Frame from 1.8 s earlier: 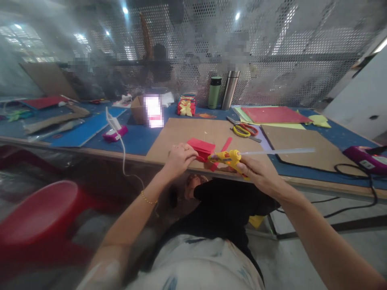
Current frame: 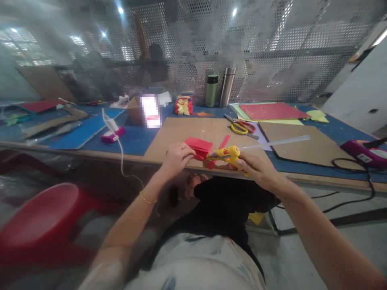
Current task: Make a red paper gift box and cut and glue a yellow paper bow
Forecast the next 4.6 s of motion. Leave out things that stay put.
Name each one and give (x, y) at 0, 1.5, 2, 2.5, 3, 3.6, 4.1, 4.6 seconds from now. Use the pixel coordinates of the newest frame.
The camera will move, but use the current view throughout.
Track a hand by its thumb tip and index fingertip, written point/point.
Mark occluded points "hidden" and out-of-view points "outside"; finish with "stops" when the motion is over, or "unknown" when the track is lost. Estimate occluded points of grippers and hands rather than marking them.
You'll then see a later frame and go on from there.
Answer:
yellow hot glue gun: (232, 155) (293, 140) (297, 144) stops
red paper strip: (223, 145) (223, 145) (217, 154) (237, 152) (237, 160) (230, 161) (233, 159) (233, 159)
right hand: (233, 159)/(231, 167) (297, 142)/(294, 139) (221, 140)/(226, 137) (224, 140)/(227, 143) (222, 148)/(223, 149) (226, 162)/(219, 165) (219, 156)/(215, 159) (213, 160)/(211, 162)

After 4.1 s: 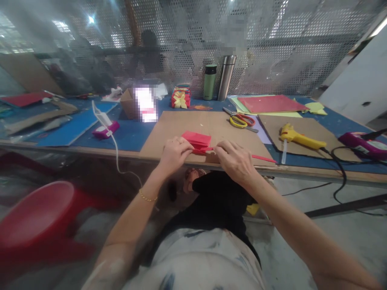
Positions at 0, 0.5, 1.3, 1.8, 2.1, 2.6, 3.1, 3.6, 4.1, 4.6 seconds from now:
left hand: (191, 149)/(192, 151) (191, 149)/(192, 151) (192, 149)/(197, 147) (197, 151)/(200, 150) (198, 152)/(199, 151) (198, 151)/(199, 151) (197, 151)/(199, 151) (194, 148)/(200, 145) (197, 155)/(195, 153) (195, 166)/(198, 150)
right hand: (218, 151)/(213, 154) (211, 155)/(210, 157) (209, 157)/(205, 154) (209, 155)/(207, 154) (208, 155)/(206, 154) (209, 154)/(207, 155) (213, 155)/(206, 154) (205, 158)/(200, 157) (201, 159)/(201, 158) (199, 159)/(198, 156)

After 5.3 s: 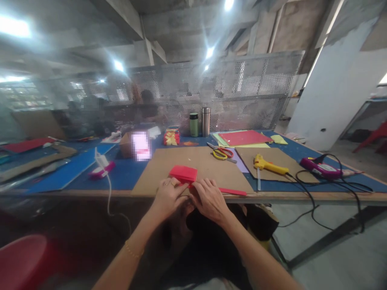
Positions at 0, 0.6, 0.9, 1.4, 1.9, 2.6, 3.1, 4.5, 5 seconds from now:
folded red paper box: (183, 175) (185, 176) (186, 176) (185, 178) (191, 180) (207, 201) (209, 204) (206, 213) (205, 208)
red paper strip: (218, 189) (219, 190) (216, 191) (218, 190) (223, 188) (240, 157) (231, 155) (223, 220) (211, 231)
left hand: (188, 196)/(189, 184) (189, 199)/(187, 184) (189, 200)/(187, 182) (192, 201)/(188, 185) (191, 186)/(192, 188) (209, 188)/(209, 192) (212, 190)/(210, 194) (208, 192)/(204, 204) (209, 187)/(205, 201)
right hand: (190, 194)/(191, 189) (204, 190)/(199, 186) (204, 192)/(199, 189) (199, 196)/(199, 190) (211, 186)/(202, 184) (211, 176)/(212, 184) (212, 178)/(217, 188) (209, 201)/(198, 197) (206, 208)/(197, 203)

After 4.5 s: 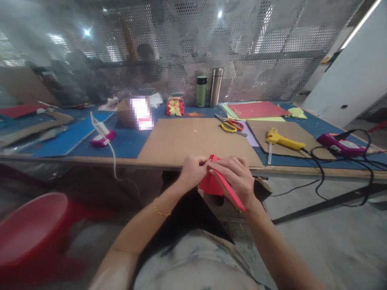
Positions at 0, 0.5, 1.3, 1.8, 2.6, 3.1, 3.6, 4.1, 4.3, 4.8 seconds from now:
folded red paper box: (211, 181) (211, 177) (215, 175) (214, 172) (221, 174) (208, 166) (195, 156) (197, 157) (200, 156) (201, 157)
red paper strip: (229, 188) (216, 197) (204, 199) (209, 199) (233, 179) (232, 149) (209, 148) (212, 148) stops
left hand: (215, 162)/(208, 173) (216, 157)/(210, 171) (213, 154)/(200, 165) (211, 153)/(200, 166) (208, 152)/(208, 168) (210, 153)/(216, 151) (200, 148)/(204, 151) (202, 149)/(203, 151) (201, 147)/(202, 149) (199, 146)/(201, 150)
right hand: (216, 170)/(205, 166) (212, 177)/(203, 172) (216, 188)/(206, 188) (210, 199)/(197, 196) (237, 180)/(235, 172) (221, 150)/(222, 146) (207, 157)/(205, 151) (204, 161)/(204, 154) (213, 155)/(210, 148) (217, 157)/(214, 153)

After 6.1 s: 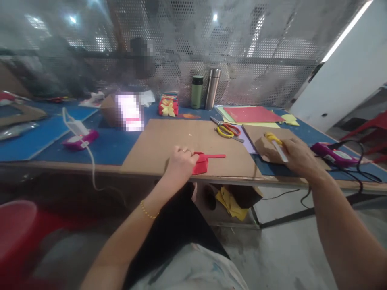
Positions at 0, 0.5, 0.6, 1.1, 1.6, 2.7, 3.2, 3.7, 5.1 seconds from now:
yellow hot glue gun: (276, 141) (239, 151) (238, 151) (229, 151) (229, 150) (231, 150) (231, 150) (280, 143) (283, 146)
right hand: (273, 146)/(275, 153) (240, 153)/(242, 167) (237, 154)/(241, 169) (230, 153)/(230, 164) (230, 152)/(231, 164) (230, 153)/(233, 165) (231, 153)/(234, 165) (279, 147)/(274, 159) (216, 152)/(217, 154)

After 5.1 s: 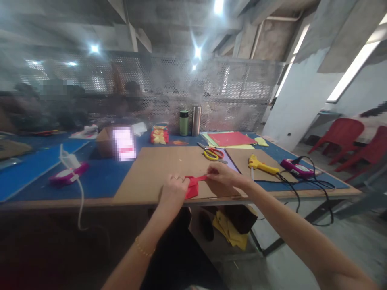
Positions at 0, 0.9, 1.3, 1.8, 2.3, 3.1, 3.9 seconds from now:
red paper strip: (201, 178) (197, 176) (195, 179) (193, 178) stops
left hand: (183, 182)/(186, 186) (186, 184)/(187, 186) (188, 185)/(188, 187) (188, 185)/(189, 187) (189, 185)/(192, 183) stops
right hand: (207, 176)/(208, 177) (197, 176)/(198, 177) (195, 177)/(198, 181) (194, 178)/(197, 178) (194, 179)/(197, 179) (195, 176)/(198, 177) (196, 179)/(194, 180)

